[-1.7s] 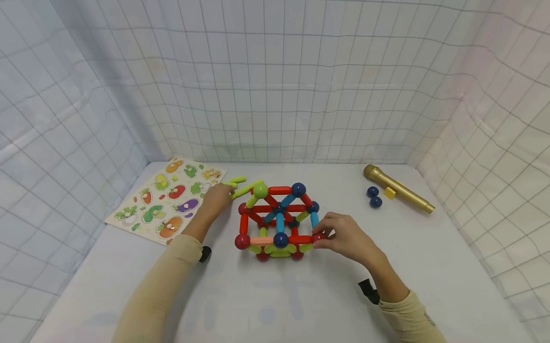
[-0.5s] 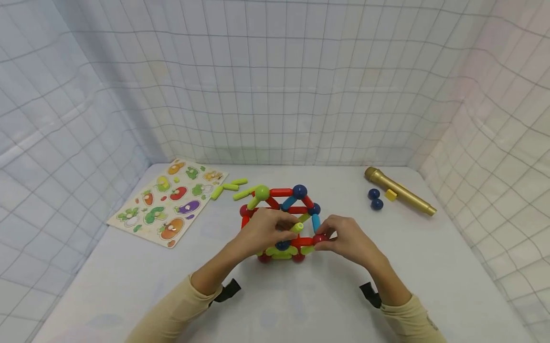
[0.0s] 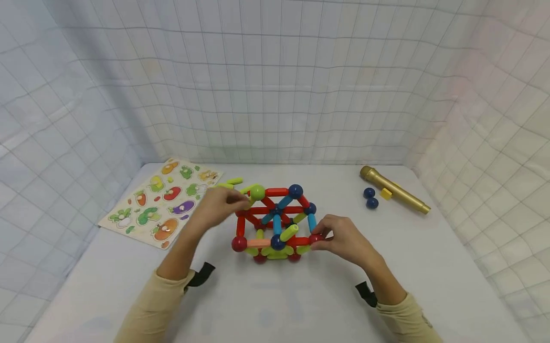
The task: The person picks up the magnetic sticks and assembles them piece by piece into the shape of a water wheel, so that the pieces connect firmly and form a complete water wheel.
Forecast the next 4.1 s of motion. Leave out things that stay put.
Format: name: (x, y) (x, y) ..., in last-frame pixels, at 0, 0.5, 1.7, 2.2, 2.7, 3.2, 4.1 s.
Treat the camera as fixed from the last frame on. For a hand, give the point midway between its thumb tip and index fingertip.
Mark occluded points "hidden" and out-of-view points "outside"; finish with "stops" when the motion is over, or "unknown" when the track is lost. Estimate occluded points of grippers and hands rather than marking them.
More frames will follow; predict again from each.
short lime green magnetic stick: (213, 189) (214, 186) (241, 211) (269, 230) stops
left hand: (241, 203) (207, 187) (234, 207) (261, 228) (258, 232) (235, 203) (236, 200)
right hand: (303, 241) (302, 242) (301, 241) (302, 241) (302, 242) (302, 242) (356, 199)

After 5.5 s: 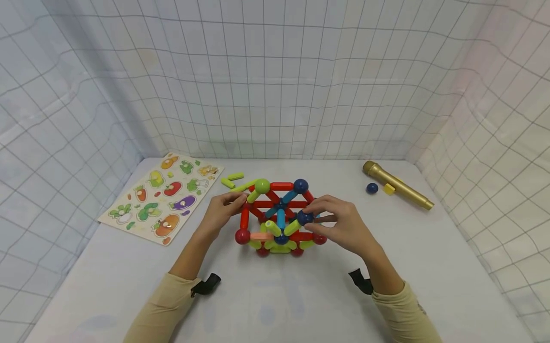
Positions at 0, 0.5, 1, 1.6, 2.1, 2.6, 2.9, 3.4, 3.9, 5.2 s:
dark blue magnetic ball: (372, 189) (372, 189) (369, 189) (365, 188) (309, 189) (264, 220) stops
short lime green magnetic stick: (240, 189) (240, 189) (240, 189) (240, 189) (240, 189) (240, 189) (240, 189) (240, 189) (240, 189) (234, 207)
left hand: (238, 195) (238, 195) (239, 196) (238, 196) (238, 196) (238, 197) (239, 196) (238, 196) (232, 192) (227, 209)
right hand: (296, 221) (297, 222) (341, 185) (354, 188) (296, 192) (254, 223) (252, 226) (287, 212) (307, 239) (305, 241)

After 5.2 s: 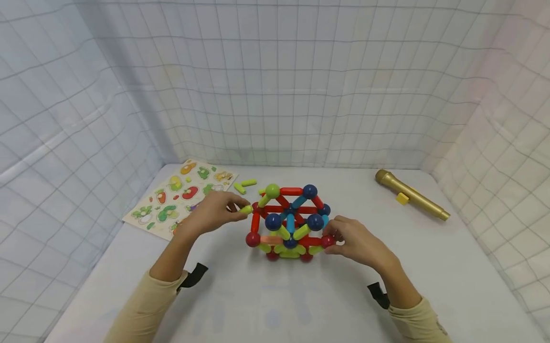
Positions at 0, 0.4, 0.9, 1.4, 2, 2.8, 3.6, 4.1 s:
short lime green magnetic stick: (246, 210) (261, 228) (263, 228) (258, 234) stops
short lime green magnetic stick: (240, 189) (240, 189) (240, 189) (240, 189) (243, 191) (276, 198) (302, 223) (294, 224)
left hand: (240, 212) (254, 230) (257, 229) (245, 214) (235, 188) (273, 202) (295, 227) (287, 229)

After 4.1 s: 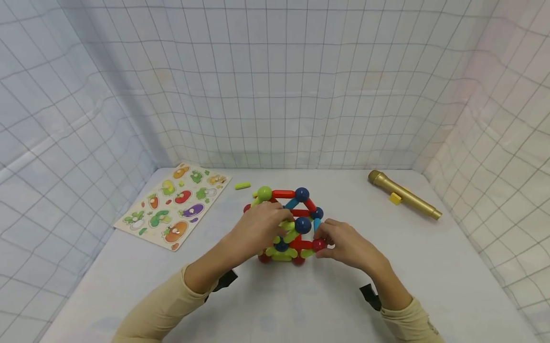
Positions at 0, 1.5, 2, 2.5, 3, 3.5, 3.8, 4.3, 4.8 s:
short lime green magnetic stick: (242, 186) (237, 189) (287, 207) (320, 237) (318, 238) stops
left hand: (280, 231) (229, 190) (282, 204) (317, 241) (308, 239) (304, 237) (267, 181) (251, 189) (243, 197)

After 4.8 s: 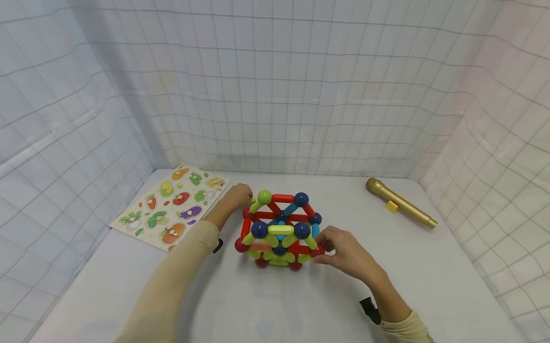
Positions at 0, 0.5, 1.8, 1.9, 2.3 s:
short lime green magnetic stick: (250, 199) (238, 190) (262, 212) stops
left hand: (243, 199) (229, 187) (238, 191) unknown

